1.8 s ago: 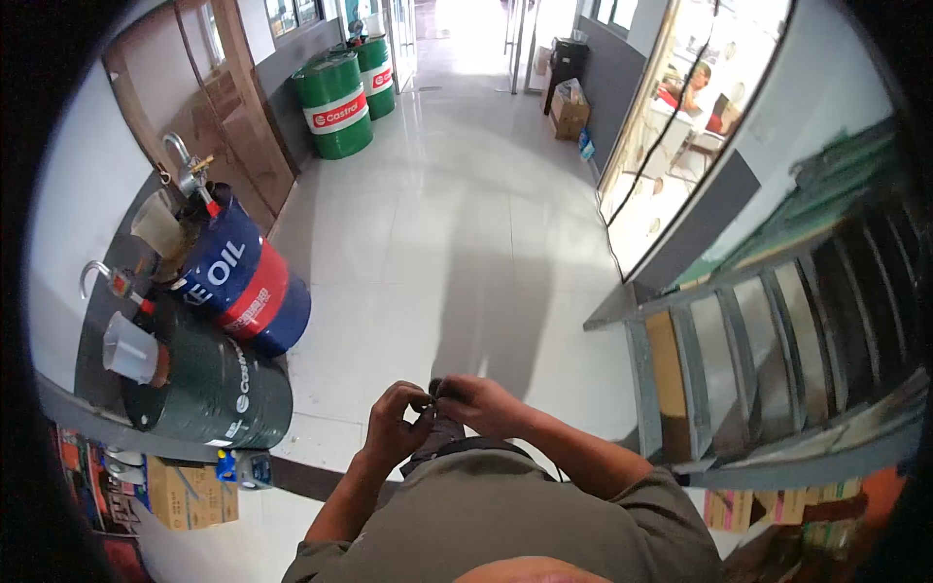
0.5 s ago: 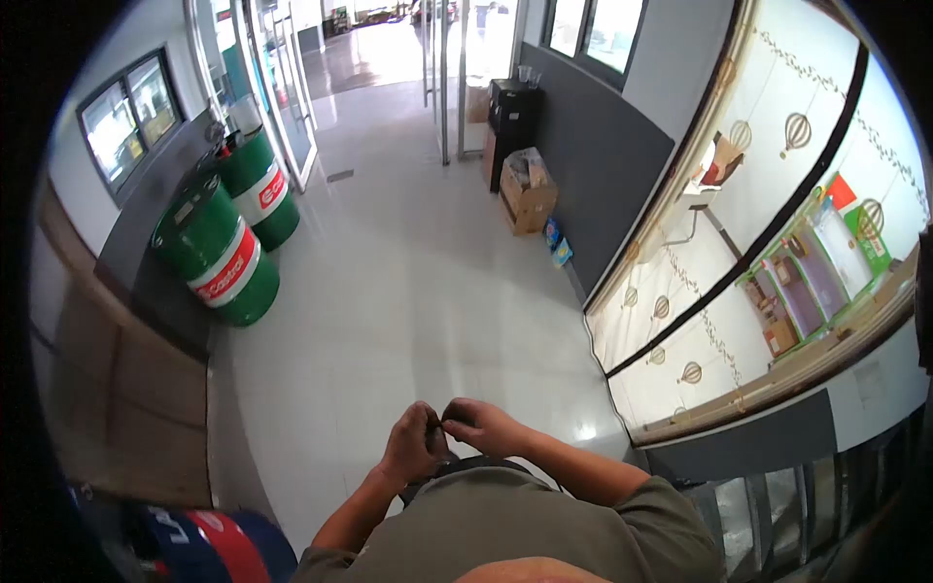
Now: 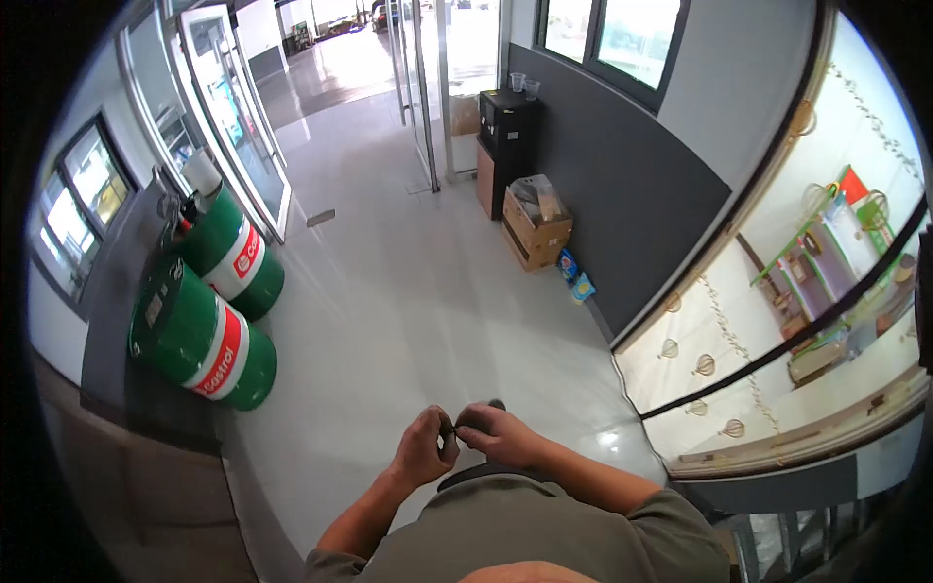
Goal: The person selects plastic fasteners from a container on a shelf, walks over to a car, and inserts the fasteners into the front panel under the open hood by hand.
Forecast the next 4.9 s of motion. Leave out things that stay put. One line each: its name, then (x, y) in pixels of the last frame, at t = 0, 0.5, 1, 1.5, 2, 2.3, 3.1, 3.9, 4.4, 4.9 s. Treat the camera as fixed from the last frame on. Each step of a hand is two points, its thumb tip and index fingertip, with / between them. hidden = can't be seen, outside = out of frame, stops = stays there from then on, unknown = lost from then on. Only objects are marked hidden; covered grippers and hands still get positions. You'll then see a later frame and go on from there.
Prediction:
small black plastic fastener: (450, 429) (387, 210) (352, 130) (351, 94) (339, 77) (343, 67) (354, 52) (383, 35) (409, 24) (417, 20)
handful of black plastic fasteners: hidden hidden (356, 131) hidden hidden hidden hidden hidden (409, 24) (418, 20)
left hand: (450, 434)/(445, 426) (388, 214)/(385, 209) (351, 130)/(350, 127) (351, 95)/(350, 95) (337, 78)/(336, 76) (341, 67)/(341, 66) (353, 52)/(352, 52) (383, 36)/(384, 37) (407, 25)/(408, 24) (416, 21)/(416, 20)
right hand: (460, 430)/(460, 429) (393, 204)/(394, 209) (356, 128)/(357, 133) (354, 93)/(354, 97) (341, 75)/(341, 77) (344, 66)/(343, 69) (355, 51)/(355, 52) (384, 33)/(384, 33) (409, 24)/(409, 25) (419, 19)/(417, 21)

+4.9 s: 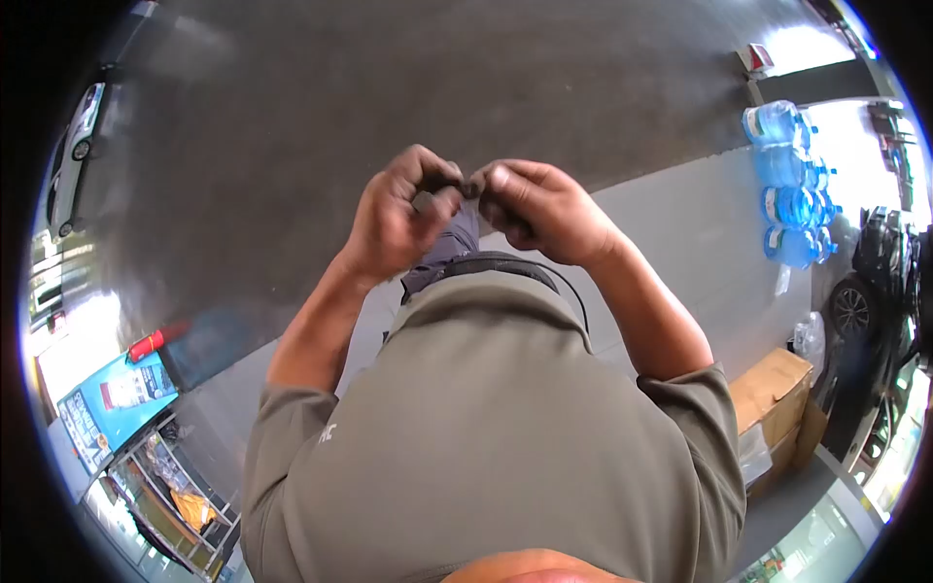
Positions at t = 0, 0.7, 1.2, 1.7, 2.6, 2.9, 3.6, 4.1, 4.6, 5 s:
handful of black plastic fasteners: (480, 189) outside hidden hidden hidden hidden hidden hidden hidden hidden
right hand: (494, 165)/(475, 186) outside unknown

